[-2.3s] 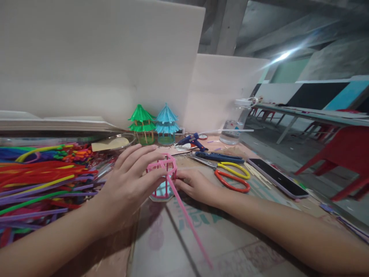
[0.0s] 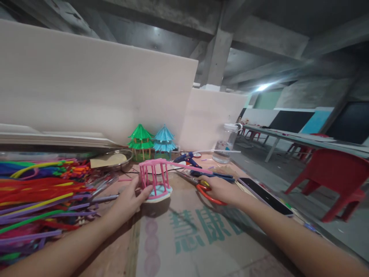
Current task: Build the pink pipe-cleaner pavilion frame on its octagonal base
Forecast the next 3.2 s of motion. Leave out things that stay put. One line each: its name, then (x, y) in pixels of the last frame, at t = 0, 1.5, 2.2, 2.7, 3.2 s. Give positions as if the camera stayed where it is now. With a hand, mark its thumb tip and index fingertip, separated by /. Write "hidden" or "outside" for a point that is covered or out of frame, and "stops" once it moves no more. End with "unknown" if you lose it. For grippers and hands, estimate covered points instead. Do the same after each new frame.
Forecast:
scissors with red and yellow handles: (202, 186) (219, 195) stops
right hand: (204, 189)/(197, 180) (187, 157)/(189, 156) (187, 160)/(187, 158) (190, 163)/(191, 161) unknown

